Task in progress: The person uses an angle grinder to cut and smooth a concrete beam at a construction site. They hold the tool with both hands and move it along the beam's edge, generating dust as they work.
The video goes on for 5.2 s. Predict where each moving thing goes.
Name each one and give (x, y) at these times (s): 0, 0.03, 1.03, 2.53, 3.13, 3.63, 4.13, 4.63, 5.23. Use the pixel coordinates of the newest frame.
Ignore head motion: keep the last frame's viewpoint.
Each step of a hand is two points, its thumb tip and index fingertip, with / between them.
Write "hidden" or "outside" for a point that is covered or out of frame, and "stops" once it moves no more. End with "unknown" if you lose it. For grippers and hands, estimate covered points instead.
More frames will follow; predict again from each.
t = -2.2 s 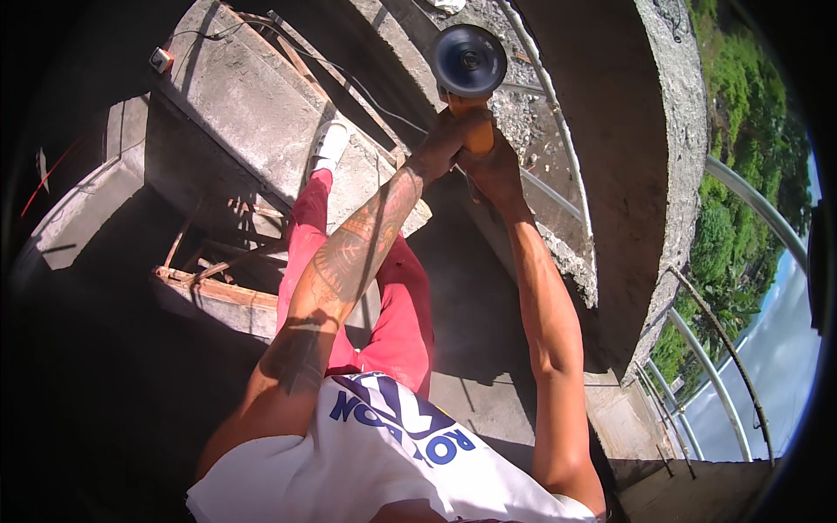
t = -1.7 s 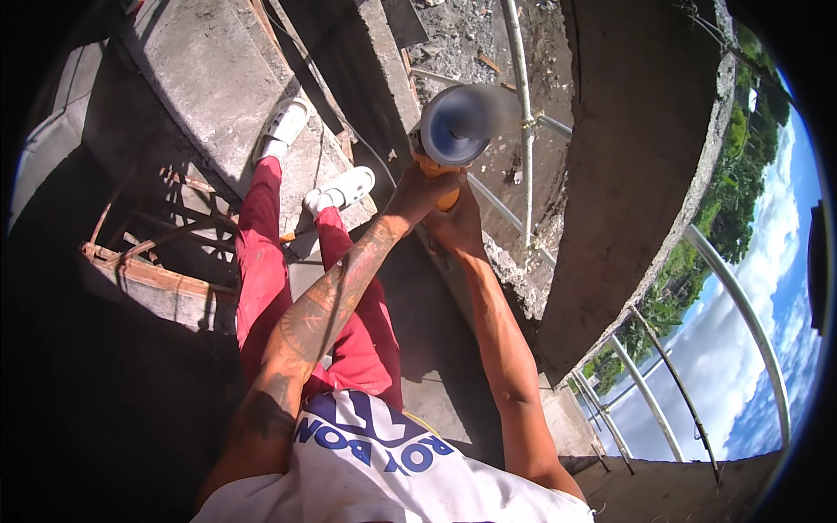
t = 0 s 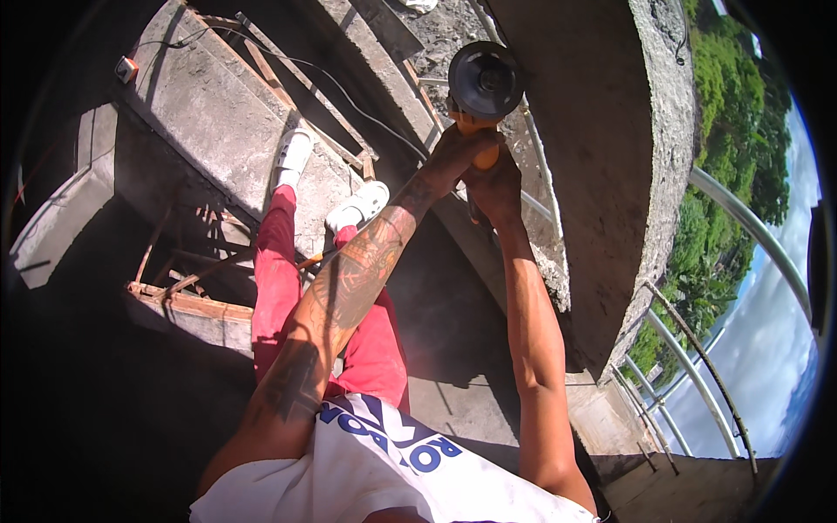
orange angle grinder: (480, 131) (480, 131) (485, 146) (465, 141) (473, 139) (478, 139) (479, 137) (478, 138) (458, 115)
left hand: (496, 137)/(497, 132) (496, 138)/(497, 133) (501, 153)/(501, 148) (481, 146)/(481, 138) (487, 141)/(487, 138) (492, 146)/(489, 138) (492, 143)/(492, 140) (492, 143)/(492, 141) (475, 119)/(478, 121)
right hand: (457, 161)/(480, 142) (457, 161)/(480, 142) (461, 174)/(484, 156) (440, 173)/(466, 150) (447, 168)/(470, 153) (454, 167)/(471, 155) (454, 163)/(473, 151) (454, 163)/(477, 147) (433, 148)/(459, 123)

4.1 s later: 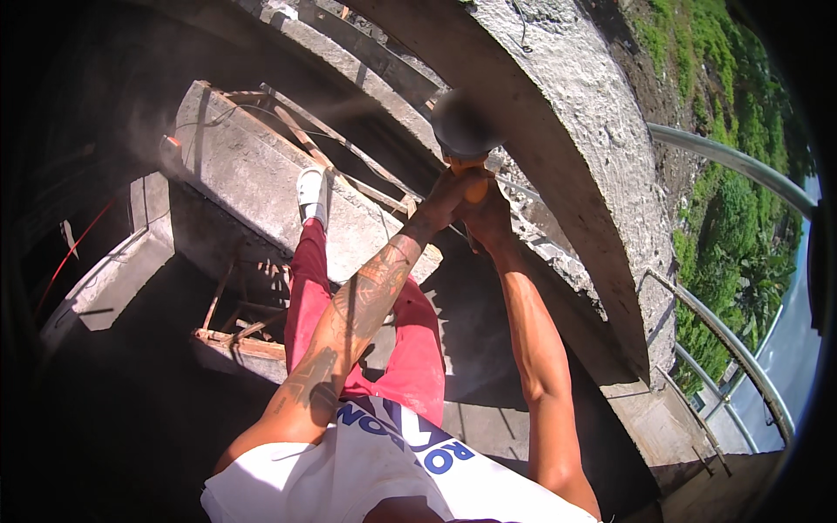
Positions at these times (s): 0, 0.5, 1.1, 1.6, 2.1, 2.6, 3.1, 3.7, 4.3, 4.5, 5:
orange angle grinder: (471, 170) (471, 171) (447, 155) (450, 152) (452, 153) (436, 142) (434, 134) (438, 132) (405, 111) (407, 110) (412, 109)
left hand: (482, 172)/(486, 169) (483, 172)/(487, 169) (459, 155)/(467, 155) (463, 155)/(468, 153) (465, 157)/(469, 153) (448, 142)/(452, 138) (445, 137)/(449, 131) (449, 135)/(453, 131) (418, 112)/(426, 111) stops
right hand: (452, 198)/(470, 183) (453, 197)/(474, 179) (432, 188)/(453, 161) (432, 185)/(454, 161) (434, 182)/(453, 164) (419, 175)/(440, 150) (416, 167)/(438, 144) (418, 166)/(441, 145) (390, 146)/(417, 119) stops

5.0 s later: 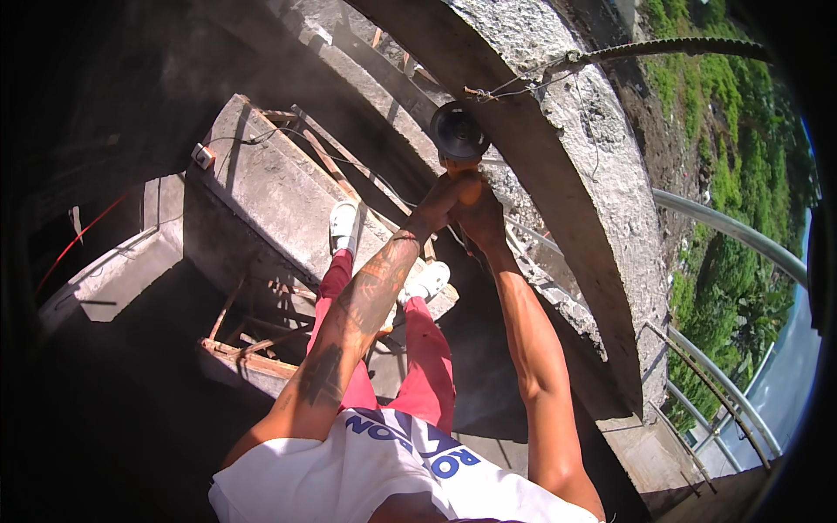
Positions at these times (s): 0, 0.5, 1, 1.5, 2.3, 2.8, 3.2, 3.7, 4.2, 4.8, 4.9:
orange angle grinder: (464, 171) (464, 170) (456, 167) (447, 153) (453, 157) (437, 144) (427, 129) (437, 135) (441, 136) (419, 113) (422, 112)
left hand: (475, 176)/(479, 172) (477, 174)/(481, 173) (466, 171)/(472, 168) (456, 157)/(462, 156) (463, 161)/(469, 161) (445, 147)/(454, 147) (436, 132)/(445, 134) (445, 138)/(453, 138) (448, 139)/(456, 140) (428, 113)/(437, 113) (429, 112)/(438, 113)
right hand: (446, 201)/(468, 181) (447, 199)/(465, 184) (438, 200)/(463, 175) (429, 183)/(448, 162) (434, 188)/(455, 166) (420, 179)/(441, 156) (412, 162)/(432, 142) (420, 170)/(440, 148) (421, 171)/(446, 149) (407, 148)/(429, 122) (408, 148)/(430, 120)

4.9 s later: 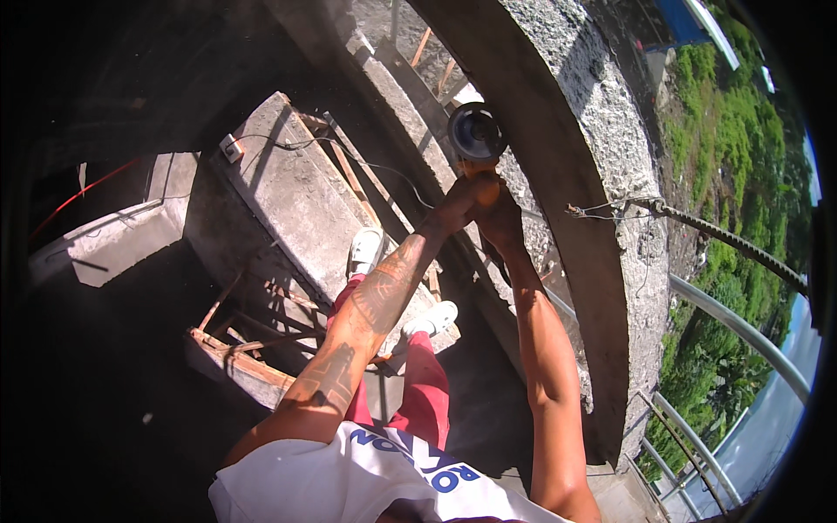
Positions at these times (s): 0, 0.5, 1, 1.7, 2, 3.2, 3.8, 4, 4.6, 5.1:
orange angle grinder: (483, 173) (486, 174) (490, 179) (470, 149) (471, 148) (469, 147) (466, 136) (468, 138) (452, 135) (454, 121)
left hand: (491, 176)/(497, 176) (496, 179)/(500, 179) (500, 184)/(502, 182) (480, 153)/(485, 153) (480, 152)/(486, 154) (478, 150)/(485, 154) (473, 139)/(481, 142) (475, 142)/(483, 145) (460, 137)/(468, 137) (461, 121)/(468, 124)
right hand: (464, 206)/(487, 181) (469, 206)/(487, 187) (469, 210)/(491, 188) (453, 180)/(473, 160) (454, 178)/(474, 162) (451, 177)/(473, 156) (447, 165)/(469, 148) (451, 166)/(473, 152) (435, 163)/(458, 144) (436, 154)/(460, 130)

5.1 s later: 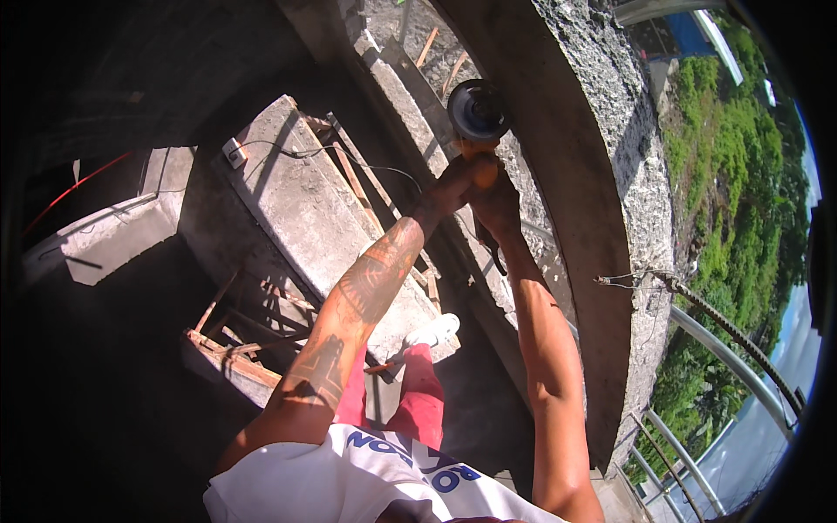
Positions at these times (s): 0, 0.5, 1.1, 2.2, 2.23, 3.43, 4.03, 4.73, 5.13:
orange angle grinder: (481, 154) (488, 162) (471, 135) (473, 157) (470, 163) (459, 117) (462, 116) (469, 124) (452, 103)
left hand: (489, 157)/(494, 158) (495, 165)/(499, 165) (477, 136)/(483, 134) (481, 156)/(485, 155) (478, 162)/(481, 161) (469, 119)/(475, 120) (471, 117)/(475, 116) (477, 121)/(481, 124) (460, 103)/(467, 105)
right hand: (462, 188)/(486, 163) (467, 192)/(490, 170) (452, 171)/(474, 146) (448, 184)/(473, 166) (446, 190)/(470, 170) (440, 149)/(465, 124) (443, 150)/(464, 129) (447, 153)/(469, 138) (433, 136)/(457, 113)

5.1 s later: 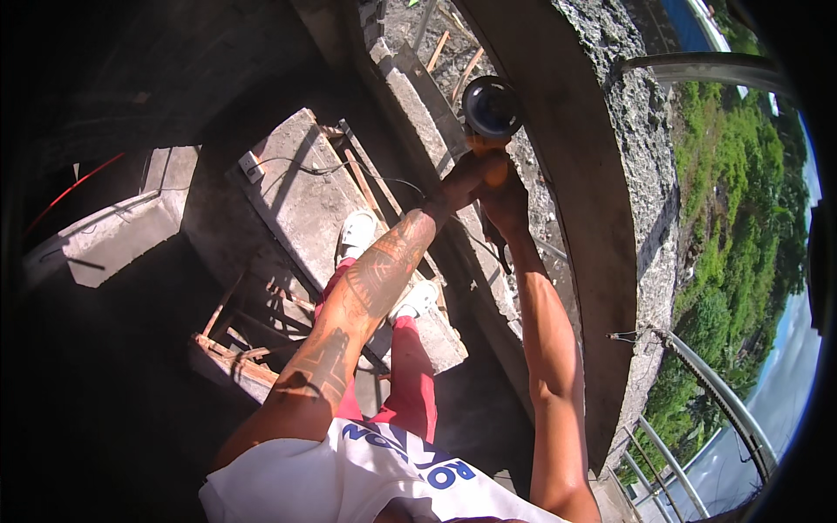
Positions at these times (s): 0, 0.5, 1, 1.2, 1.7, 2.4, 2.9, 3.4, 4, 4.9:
orange angle grinder: (492, 153) (496, 149) (495, 146) (479, 166) (404, 289) (448, 344) (416, 353) (432, 377) (455, 389) (487, 386)
left hand: (501, 155)/(504, 154) (503, 151)/(507, 150) (502, 149)/(506, 149) (487, 170)/(491, 168) (412, 301)/(420, 287) (458, 372)/(453, 350) outside (450, 444)/(458, 422) (421, 402)/(421, 377) (464, 403)/(453, 378)
right hand: (472, 186)/(494, 161) (474, 180)/(496, 162) (470, 176)/(493, 161) (454, 195)/(478, 177) (384, 318)/(391, 299) (424, 353)/(422, 344) (404, 350)/(397, 339) (428, 375)/(425, 366) (452, 400)/(455, 376) (492, 394)/(495, 367)

